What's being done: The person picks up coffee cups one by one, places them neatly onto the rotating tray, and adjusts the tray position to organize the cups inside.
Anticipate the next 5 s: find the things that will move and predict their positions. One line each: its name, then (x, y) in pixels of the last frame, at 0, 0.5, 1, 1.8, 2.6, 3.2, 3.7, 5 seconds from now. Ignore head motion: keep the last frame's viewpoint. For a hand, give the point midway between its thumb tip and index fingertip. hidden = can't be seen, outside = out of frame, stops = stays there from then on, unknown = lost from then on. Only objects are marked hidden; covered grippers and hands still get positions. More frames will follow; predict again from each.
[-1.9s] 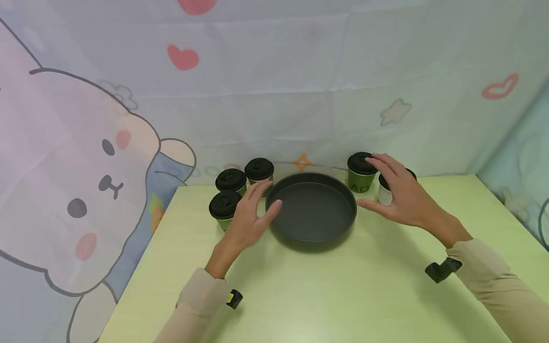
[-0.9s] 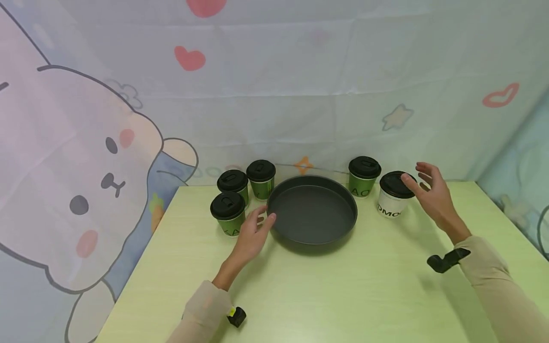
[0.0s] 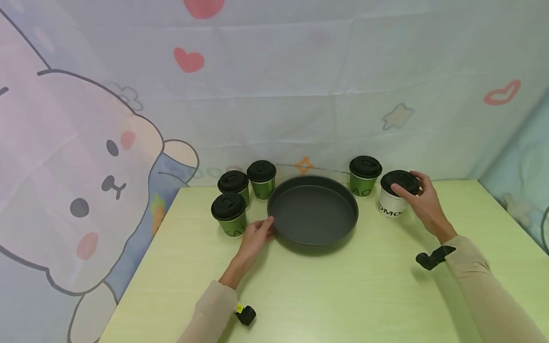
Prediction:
white coffee cup with black lid: (396, 193) (396, 193) (396, 193) (385, 170) (334, 181) (298, 200) (290, 210) (288, 212)
right hand: (395, 177) (389, 180) (388, 180) (377, 161) (328, 169) (293, 186) (282, 197) (342, 188)

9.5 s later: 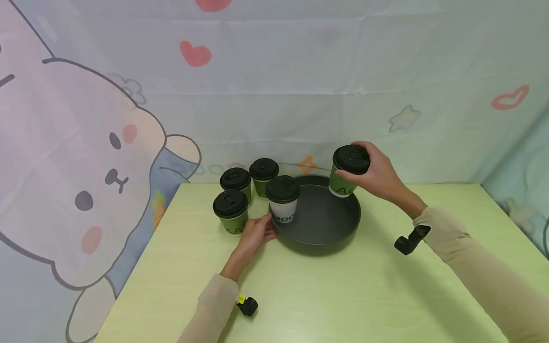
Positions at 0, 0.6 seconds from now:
green coffee cup with black lid: (347, 171) (313, 209)
right hand: (339, 159) (303, 196)

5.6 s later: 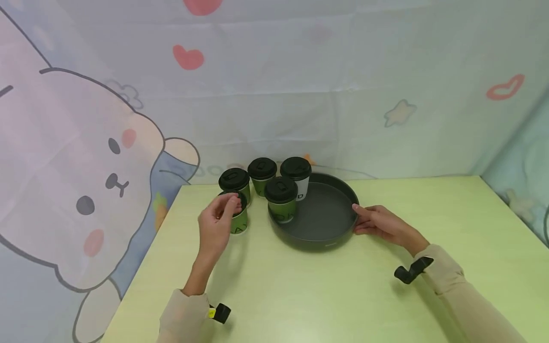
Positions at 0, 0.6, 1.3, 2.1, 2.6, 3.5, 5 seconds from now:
green coffee cup with black lid: (233, 212) (232, 210) (234, 213) (288, 208) (299, 212) (305, 217) (306, 218)
left hand: (239, 197) (232, 196) (236, 198) (288, 193) (298, 196) (305, 203) (300, 205)

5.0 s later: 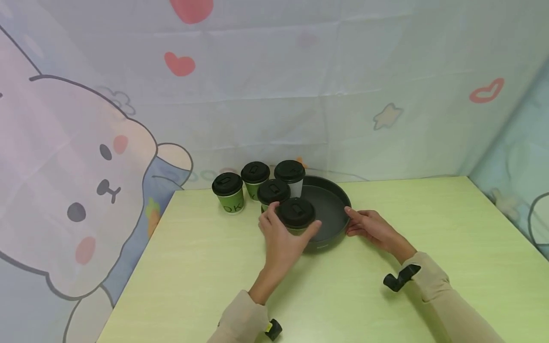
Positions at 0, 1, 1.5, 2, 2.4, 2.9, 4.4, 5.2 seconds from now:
green coffee cup with black lid: (297, 219) (271, 206) stops
left hand: (293, 208) (266, 218) (264, 217) (264, 217) (264, 217) (264, 217) (224, 180) (230, 183)

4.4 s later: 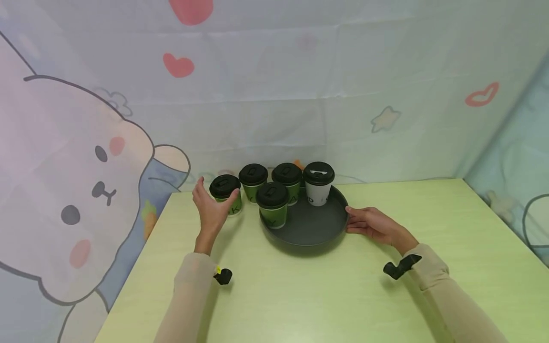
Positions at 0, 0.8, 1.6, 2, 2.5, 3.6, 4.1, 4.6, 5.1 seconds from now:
green coffee cup with black lid: (226, 194) (227, 195) (226, 197) (228, 198) (232, 205) (287, 217) (294, 216) (297, 219) (299, 221)
left hand: (222, 182) (228, 185) (227, 187) (229, 186) (233, 193) (287, 204) (294, 203) (295, 207) (297, 209)

